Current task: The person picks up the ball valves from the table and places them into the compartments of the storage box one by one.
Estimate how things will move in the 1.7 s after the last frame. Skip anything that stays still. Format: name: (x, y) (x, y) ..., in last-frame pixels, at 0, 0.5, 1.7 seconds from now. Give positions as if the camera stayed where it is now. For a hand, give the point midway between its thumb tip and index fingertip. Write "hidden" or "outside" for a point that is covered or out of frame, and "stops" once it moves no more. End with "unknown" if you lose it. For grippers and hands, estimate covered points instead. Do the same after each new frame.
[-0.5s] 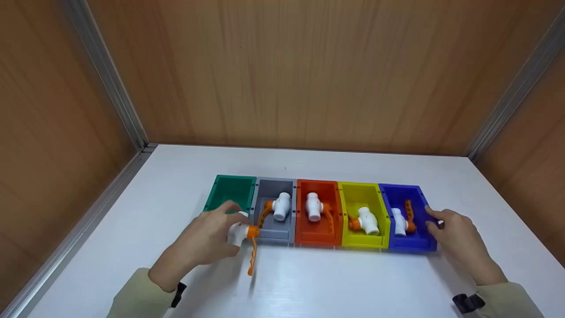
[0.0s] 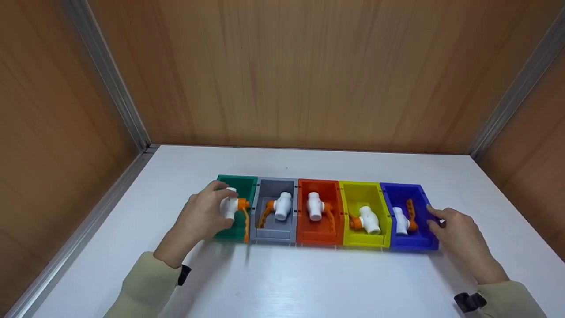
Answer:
white ball valve with orange handle: (234, 206) (233, 193) (240, 202)
left hand: (232, 210) (230, 197) (235, 198)

